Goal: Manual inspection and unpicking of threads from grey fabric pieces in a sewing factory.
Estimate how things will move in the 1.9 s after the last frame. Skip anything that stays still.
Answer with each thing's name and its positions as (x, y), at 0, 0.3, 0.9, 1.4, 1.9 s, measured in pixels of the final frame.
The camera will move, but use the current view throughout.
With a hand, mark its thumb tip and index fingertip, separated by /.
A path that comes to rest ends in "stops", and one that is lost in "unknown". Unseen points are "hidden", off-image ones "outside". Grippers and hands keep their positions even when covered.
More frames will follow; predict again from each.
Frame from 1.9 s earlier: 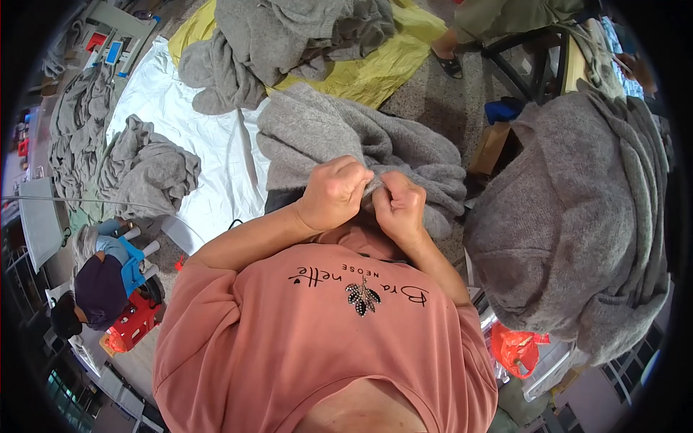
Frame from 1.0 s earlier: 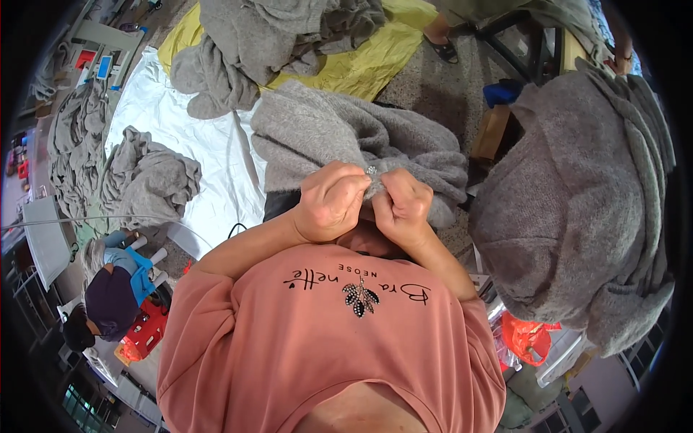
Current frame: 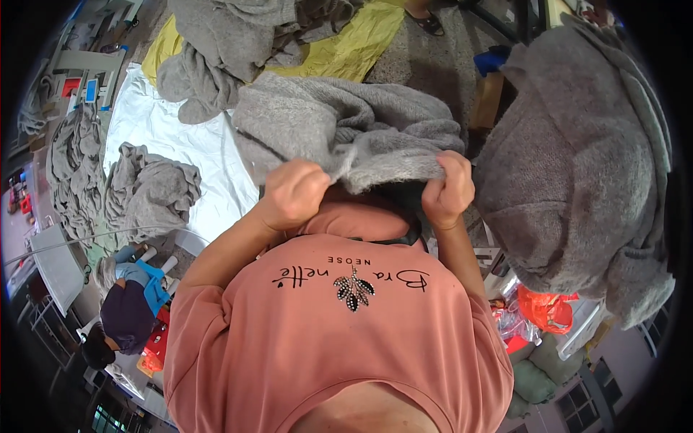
grey knit garment: (349, 128) (347, 134) (355, 137) (262, 59) (136, 32)
left hand: (319, 172)/(318, 174) (318, 163)/(317, 155) (349, 156)/(361, 109) (136, 13)/(140, 9) unknown
right hand: (432, 169)/(429, 157) (409, 219)/(408, 213) (469, 162)/(470, 147) (487, 144)/(479, 138) (450, 145)/(445, 143)

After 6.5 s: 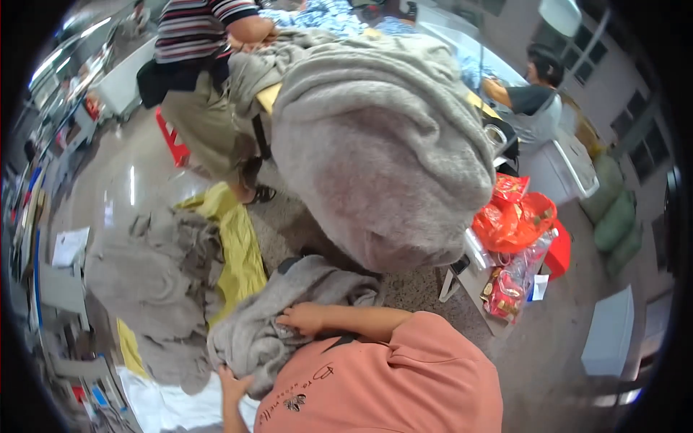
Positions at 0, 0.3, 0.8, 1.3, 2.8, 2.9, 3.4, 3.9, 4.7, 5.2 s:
grey knit garment: (279, 314) (282, 313) (275, 323) (253, 327) (275, 327) (271, 328) (270, 314) (268, 313) (268, 314) (261, 319)
left hand: (248, 372)/(231, 361) (232, 379)/(226, 372) (268, 356)/(248, 343) (290, 327)/(285, 315) (223, 375)/(220, 377) (215, 371)/(214, 375) (266, 348)/(261, 344) (267, 345)/(265, 341) (273, 344)/(271, 341) (263, 344)/(265, 337)
right hand: (302, 329)/(284, 320) (302, 301)/(303, 298) (297, 306)/(292, 297) (287, 330)/(276, 323) (311, 259)/(309, 256) (309, 277)/(305, 274) (279, 345)/(271, 343) (280, 345)/(271, 345) (281, 346)/(271, 344) (274, 342)/(261, 341)

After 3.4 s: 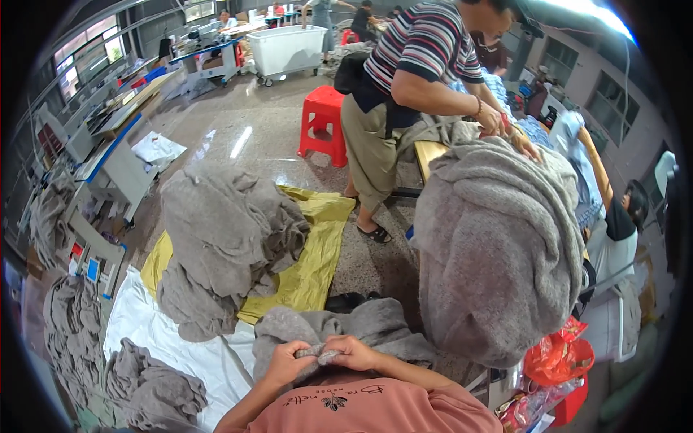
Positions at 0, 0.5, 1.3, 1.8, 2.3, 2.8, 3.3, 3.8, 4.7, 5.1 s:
right hand: (330, 362)/(324, 357) (330, 362)/(323, 359) (328, 363)/(322, 358) (327, 357)/(319, 351) (323, 356)/(319, 352) (318, 352)/(316, 347) (322, 347)/(322, 345) (330, 341)/(328, 335) (320, 353)/(312, 344) (324, 348)/(324, 347)

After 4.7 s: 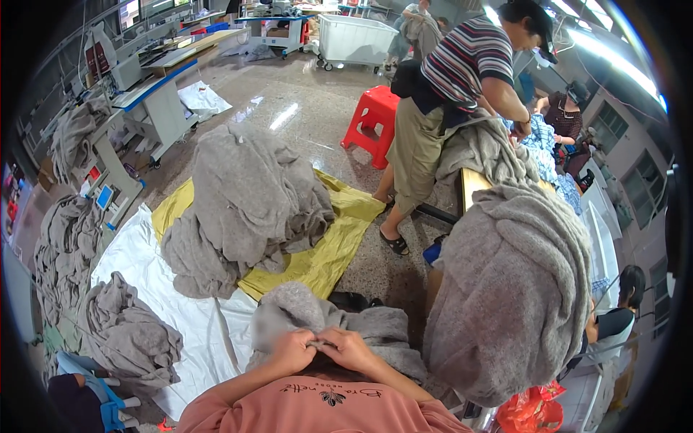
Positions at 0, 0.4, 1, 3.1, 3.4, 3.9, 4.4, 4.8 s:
left hand: (315, 345)/(315, 339) (321, 349)/(317, 348) (296, 323)/(297, 321) (319, 341)/(319, 339) (317, 338)/(320, 336) (316, 339)/(316, 340) (318, 340)/(321, 337) (325, 339)/(324, 336)
right hand: (323, 345)/(318, 335) (328, 341)/(328, 340) (349, 345)/(350, 334) (331, 347)/(328, 340) (331, 341)/(331, 338) (330, 343)/(331, 341) (333, 343)/(330, 336) (343, 334)/(343, 325)

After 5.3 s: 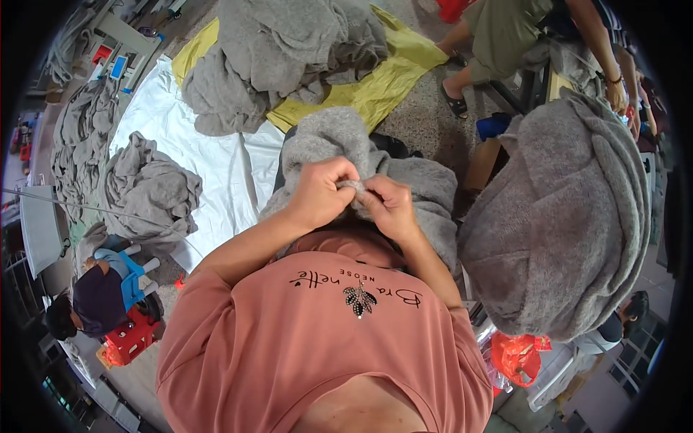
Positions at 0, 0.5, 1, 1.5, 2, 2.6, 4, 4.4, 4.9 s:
left hand: (351, 187)/(352, 181) (359, 200)/(351, 195) (342, 175)/(348, 171) (304, 153)/(316, 146) (310, 157)/(316, 151) (358, 191)/(361, 193) (351, 194)/(354, 192) (352, 196)/(361, 191) (365, 200)/(366, 191)
right hand: (362, 199)/(363, 186) (366, 191)/(366, 191) (380, 201)/(383, 188) (396, 211)/(401, 197) (415, 213)/(414, 195) (375, 207)/(372, 199) (373, 203)/(367, 196) (372, 200)/(368, 195) (385, 201)/(379, 185)

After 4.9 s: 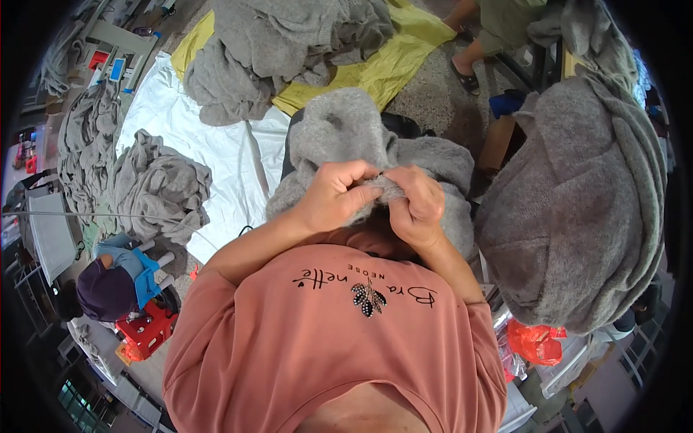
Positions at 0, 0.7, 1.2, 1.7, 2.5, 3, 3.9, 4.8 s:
grey knit garment: (370, 160) (369, 162) (386, 159) (387, 157) (385, 155) (384, 154) stops
left hand: (374, 190)/(374, 180) (313, 175)/(313, 170) (363, 196)/(367, 192) (362, 194)/(361, 190) (361, 185)/(364, 182) (366, 186)/(365, 188) (372, 180)/(373, 179) (365, 186)/(363, 184)
right hand: (395, 189)/(388, 173) (452, 194)/(450, 176) (384, 203)/(375, 181) (384, 193)/(377, 178) (380, 199)/(373, 183) (379, 196)/(372, 182) (378, 207)/(364, 194) (381, 189)/(376, 183)

